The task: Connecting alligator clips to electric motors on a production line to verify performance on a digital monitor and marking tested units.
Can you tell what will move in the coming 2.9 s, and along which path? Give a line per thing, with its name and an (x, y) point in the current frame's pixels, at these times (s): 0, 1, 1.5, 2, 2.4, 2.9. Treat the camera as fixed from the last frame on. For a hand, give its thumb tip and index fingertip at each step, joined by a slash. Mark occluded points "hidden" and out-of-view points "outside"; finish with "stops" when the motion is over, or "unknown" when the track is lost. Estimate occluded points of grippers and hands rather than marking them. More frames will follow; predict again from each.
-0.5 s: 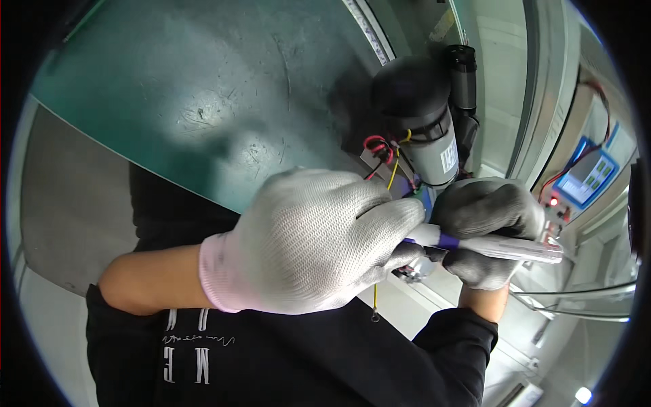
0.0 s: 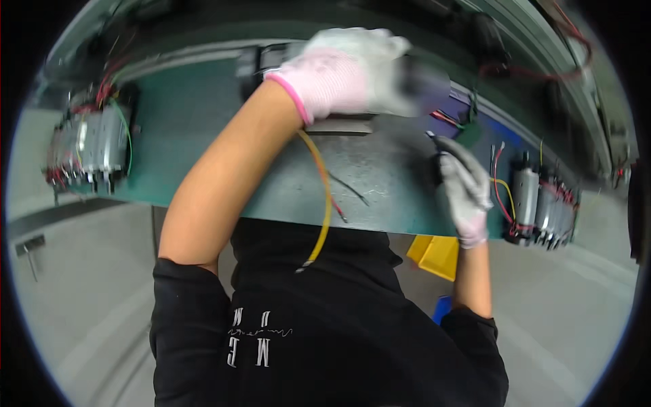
white marker pen with purple tip: (455, 163) (435, 203) (439, 201) (433, 204) (431, 205) (436, 206)
grey electric motor with yellow, red and black wires: (331, 79) (365, 78) hidden hidden hidden hidden
grey electric motor with green, red and black wires: hidden hidden (228, 130) (270, 7) hidden hidden
left hand: (399, 102)/(390, 55) (405, 101)/(397, 55) (153, 74)/(240, 44) outside outside (339, 8)/(336, 1)
right hand: (443, 159)/(440, 141) (423, 190)/(424, 172) (426, 189)/(427, 172) (424, 197)/(423, 181) (418, 197)/(419, 179) (422, 203)/(422, 188)

